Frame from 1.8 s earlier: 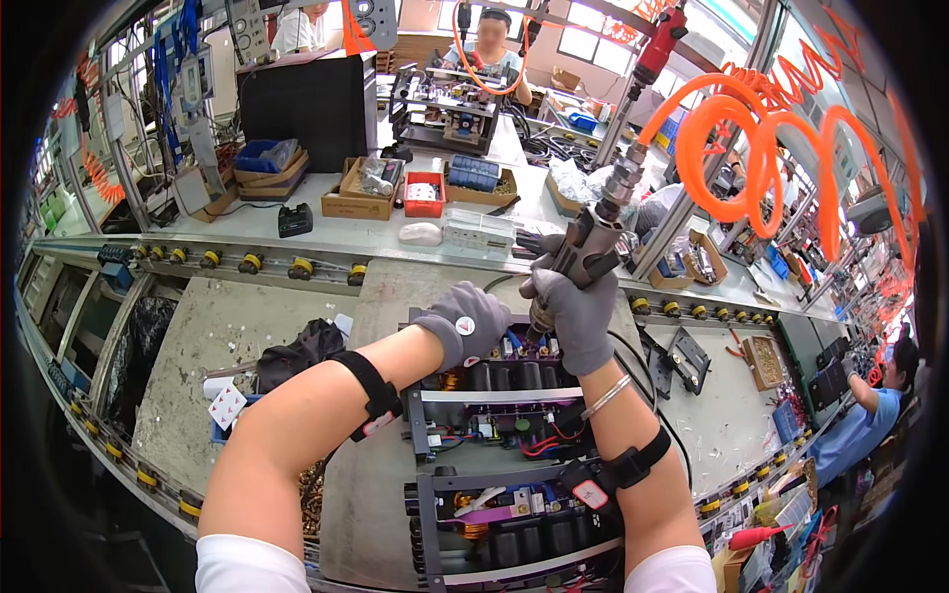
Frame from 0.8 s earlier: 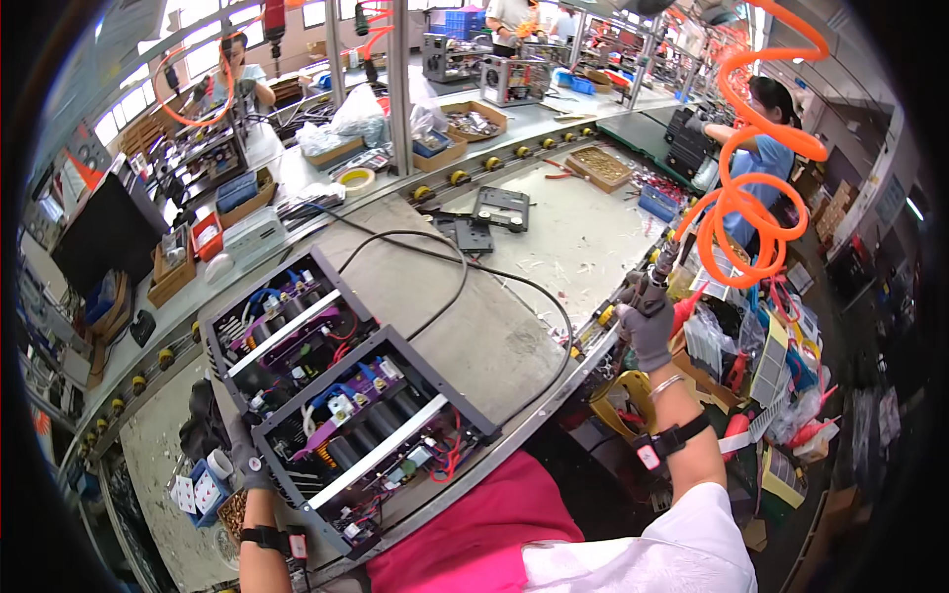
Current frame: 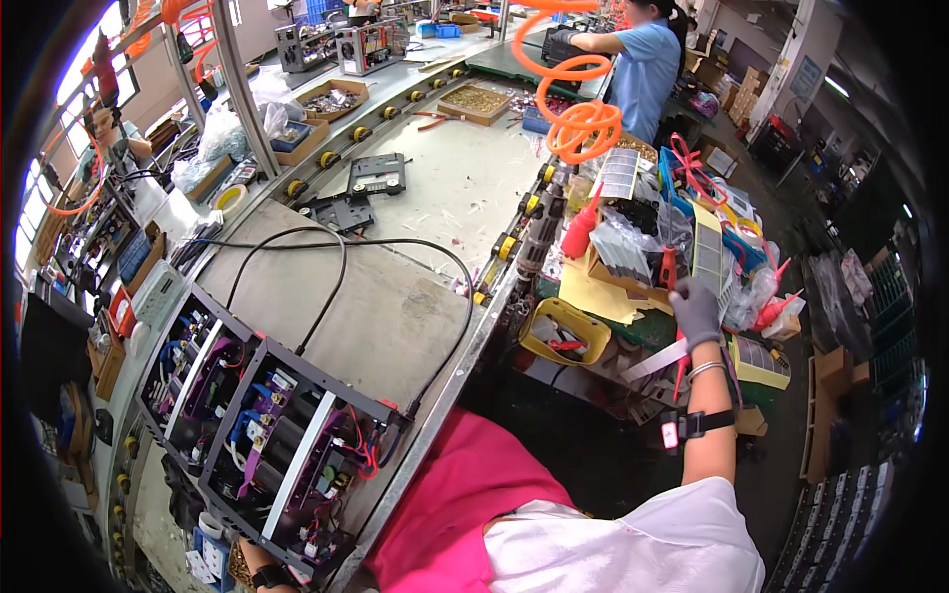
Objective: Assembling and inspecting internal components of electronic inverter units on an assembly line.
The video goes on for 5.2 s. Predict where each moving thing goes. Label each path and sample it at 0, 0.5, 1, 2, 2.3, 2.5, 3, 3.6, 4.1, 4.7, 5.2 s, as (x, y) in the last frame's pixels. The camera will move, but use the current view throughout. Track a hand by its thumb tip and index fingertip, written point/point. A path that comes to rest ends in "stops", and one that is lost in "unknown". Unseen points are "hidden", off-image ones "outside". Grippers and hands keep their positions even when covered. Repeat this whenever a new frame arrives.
red glue squeeze bottle: (669, 271) (682, 311) (268, 278) (136, 324) (249, 262) (270, 288) (264, 297) (207, 376) (209, 401) (170, 417) (174, 435)
left hand: (239, 531)/(241, 525) (220, 475)/(221, 468) (233, 472)/(229, 468) (227, 472)/(224, 469) (228, 473)/(227, 472) (226, 473)/(224, 469) (252, 476)/(233, 468) (246, 467)/(226, 461) (252, 463)/(228, 458) (256, 469)/(215, 451) (250, 465)/(212, 450)
right hand: (670, 296)/(676, 291) (673, 312)/(691, 289) (279, 298)/(252, 219) (134, 336)/(117, 300) (232, 257)/(230, 219) (267, 283)/(261, 246) (261, 297)/(250, 260) (208, 387)/(182, 358) (215, 409)/(182, 390) (177, 427)/(143, 399) (187, 443)/(143, 427)

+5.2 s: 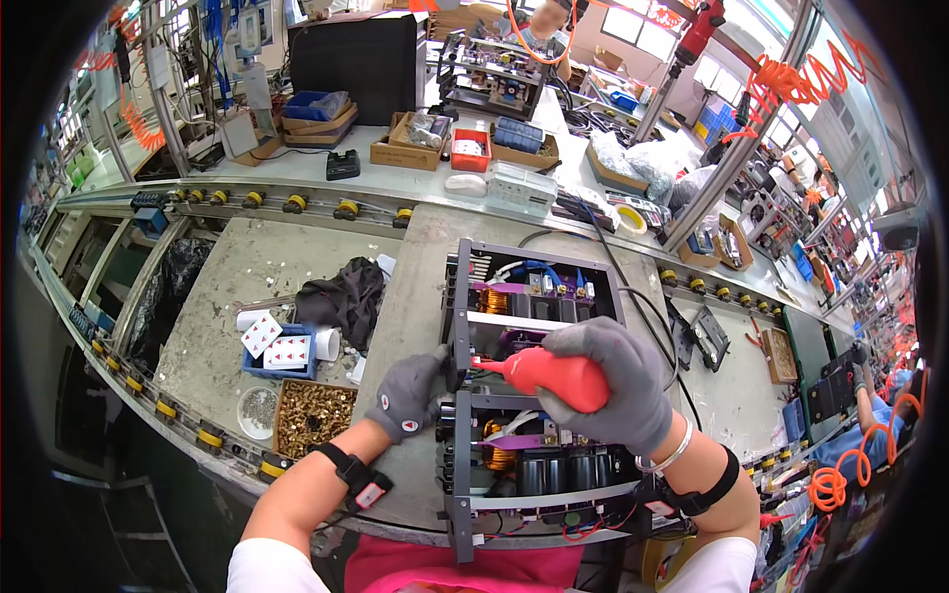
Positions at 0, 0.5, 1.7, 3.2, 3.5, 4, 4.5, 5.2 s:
red glue squeeze bottle: (553, 377) (613, 237) (578, 260) (501, 243) (496, 254) (491, 273) (658, 386) (561, 479)
open black inverter unit: (534, 314) (534, 273) (534, 267) (538, 233) stops
left hand: (456, 395)/(446, 345) (469, 266)/(455, 257) (470, 270)/(459, 261) (440, 328)/(433, 314) (441, 329)/(434, 314) (442, 329)/(436, 317) (440, 324)/(433, 310) (436, 321)/(429, 308)
right hand: (547, 391)/(556, 343) (598, 245)/(633, 206) (566, 266)/(593, 230) (494, 253)/(495, 223) (491, 264)/(488, 235) (498, 283)/(478, 253) (646, 403)/(694, 342) (546, 492)/(575, 456)

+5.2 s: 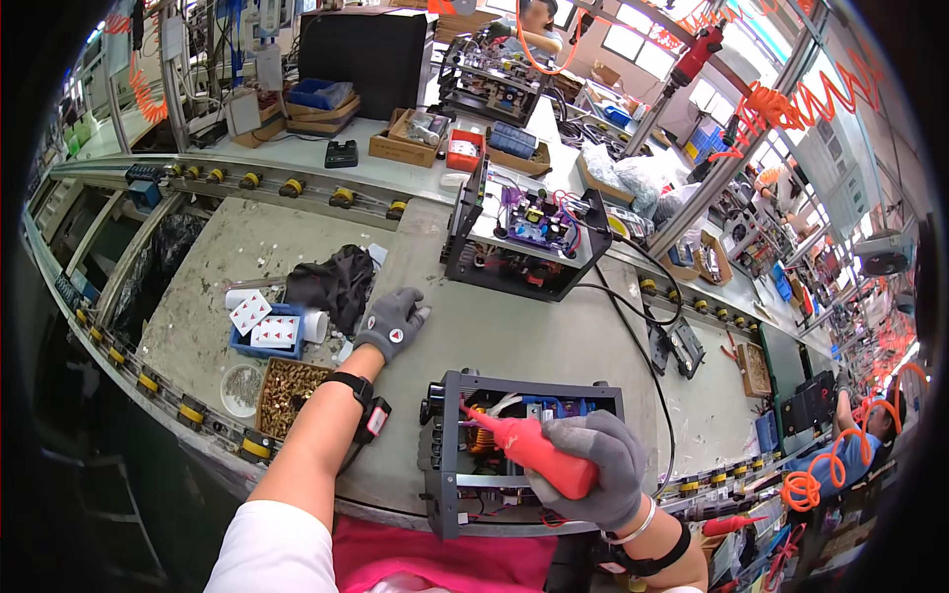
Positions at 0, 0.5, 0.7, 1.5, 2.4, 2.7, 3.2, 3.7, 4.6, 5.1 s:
red glue squeeze bottle: (546, 455) (682, 517) (670, 530) (652, 535) (584, 551) (586, 554) (567, 563) (553, 578) (605, 538) (551, 505)
open black inverter unit: (519, 454) (519, 454) (519, 454) (519, 454) (519, 454) (519, 454) (519, 454) (521, 453) (540, 422) (548, 411)
left hand: (423, 310)/(417, 298) (412, 306)/(410, 295) (407, 303)/(404, 291) (403, 301)/(401, 290) (410, 302)/(405, 291) (416, 304)/(409, 293) (400, 474)/(398, 450) (438, 543)/(424, 486) (444, 481)/(430, 441) (458, 459)/(448, 424)
right hand: (530, 470)/(560, 431) (701, 525)/(721, 498) (681, 536)/(706, 511) (651, 540)/(684, 523) (567, 562)/(611, 544) (577, 566)/(618, 551) (554, 583)/(607, 558) outside/(582, 587) (582, 561)/(639, 550) (530, 530)/(571, 514)

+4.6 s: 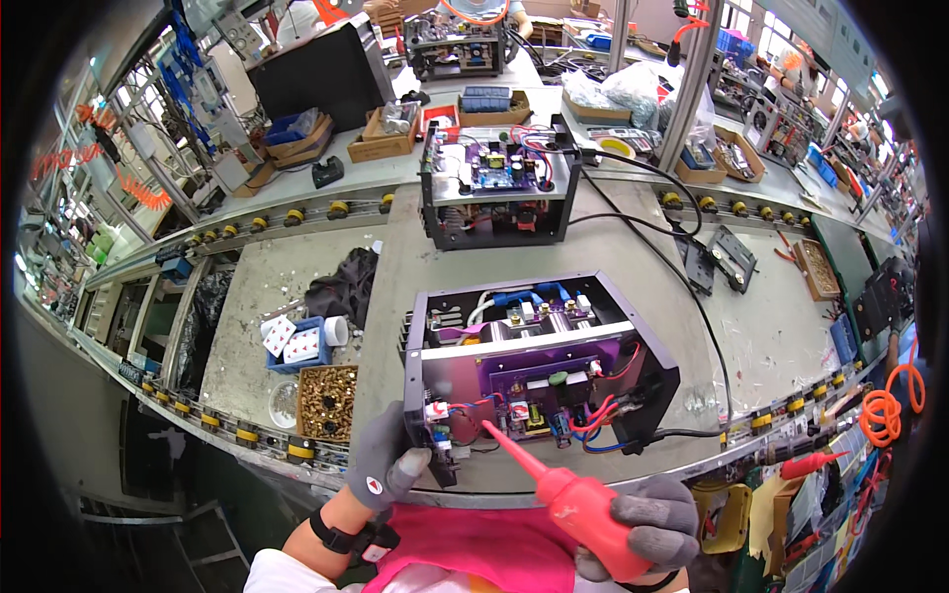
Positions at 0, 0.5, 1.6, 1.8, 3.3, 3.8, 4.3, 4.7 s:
red glue squeeze bottle: (590, 516) (520, 477) (543, 492) (536, 475) (694, 438) outside hidden hidden
open black inverter unit: (534, 378) (534, 364) (538, 360) (533, 346) (517, 282) stops
left hand: (426, 453)/(430, 414) (418, 428)/(435, 395) (420, 398)/(426, 379) (415, 353)/(422, 367) (393, 360)/(401, 363) (391, 354)/(400, 361) (315, 330)/(308, 329) (300, 344)/(283, 330)
right hand: (568, 542)/(629, 535) (511, 502)/(534, 486) (521, 521)/(570, 504) (528, 517)/(550, 517) (699, 452)/(754, 404) (777, 570)/(778, 572) (803, 539)/(813, 536) (617, 434)/(616, 419)

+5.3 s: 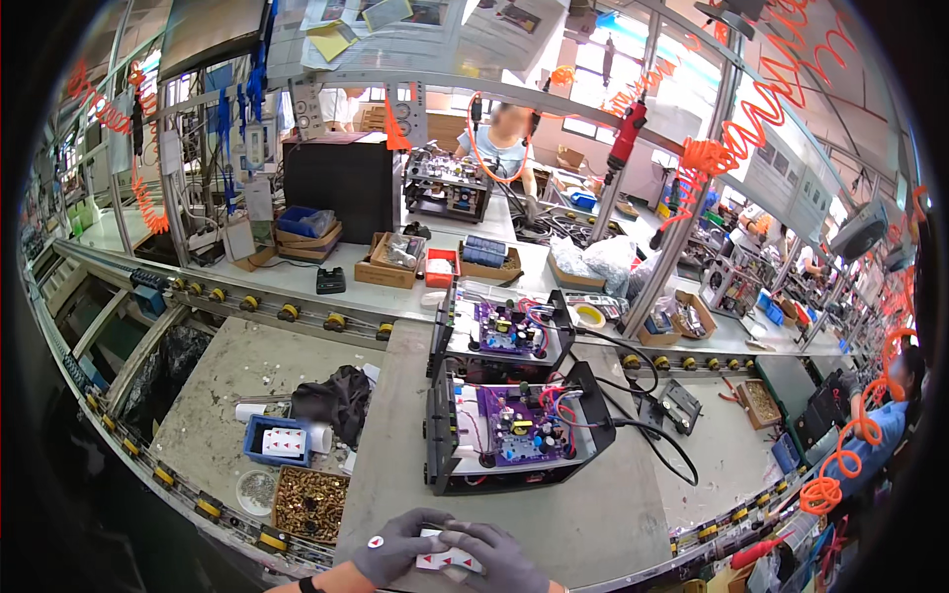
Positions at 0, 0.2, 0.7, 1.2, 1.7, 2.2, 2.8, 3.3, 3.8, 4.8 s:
white sheet of red-triangle stickers: (448, 553) (478, 549) (486, 542) (487, 552) (491, 550) (484, 544) (486, 546) (486, 549) (500, 534) (491, 533)
left hand: (441, 533)/(452, 515) (461, 554)/(465, 528) (471, 544)/(471, 534) (474, 555)/(474, 550) (480, 556)/(482, 546) (480, 552)/(480, 543) (482, 554)/(480, 545) (489, 558)/(490, 549) (493, 546)/(498, 533) (483, 533)/(480, 532)
right hand: (447, 571)/(446, 536) (483, 551)/(486, 530) (490, 555)/(496, 527) (490, 555)/(492, 547) (500, 556)/(511, 550) (505, 556)/(514, 546) (499, 557)/(505, 531) (509, 562)/(505, 546) (519, 544)/(523, 511) (527, 479)/(527, 457)

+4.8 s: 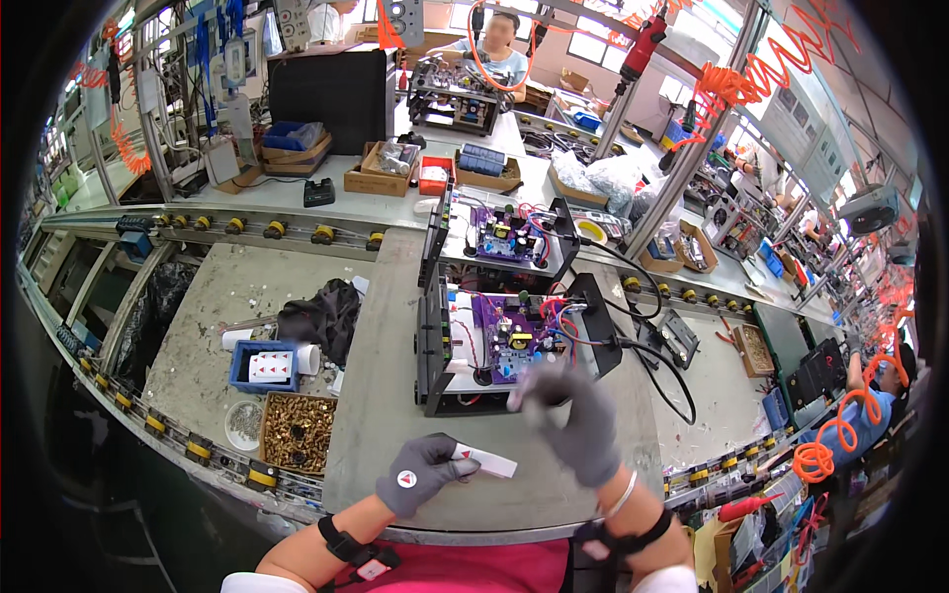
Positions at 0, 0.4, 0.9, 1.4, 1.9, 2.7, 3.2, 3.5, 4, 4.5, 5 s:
white sheet of red-triangle stickers: (485, 461) (512, 488) (514, 498) (516, 500) (518, 502) (506, 501) (503, 503) (499, 505) (492, 508) (483, 513) (476, 511)
round red-triangle sticker: (517, 397) (534, 261) (536, 301) stops
left hand: (477, 461)/(473, 459) (508, 485)/(498, 484) (504, 497)/(502, 486) (507, 501)/(503, 493) (513, 498)/(506, 492) (499, 499)/(495, 489) (498, 504)/(491, 493) (501, 517)/(506, 507) (498, 532)/(500, 520) (477, 522)/(468, 511) (468, 515)/(457, 507)
right hand: (526, 401)/(528, 375) (540, 301)/(542, 268) (543, 210)/(547, 207) (527, 212)/(538, 205) (542, 317)/(526, 293) (531, 433)/(536, 427) (548, 404)/(560, 401) (498, 480)/(496, 456) (490, 498)/(483, 482) (504, 477)/(505, 455) (499, 473)/(492, 471)

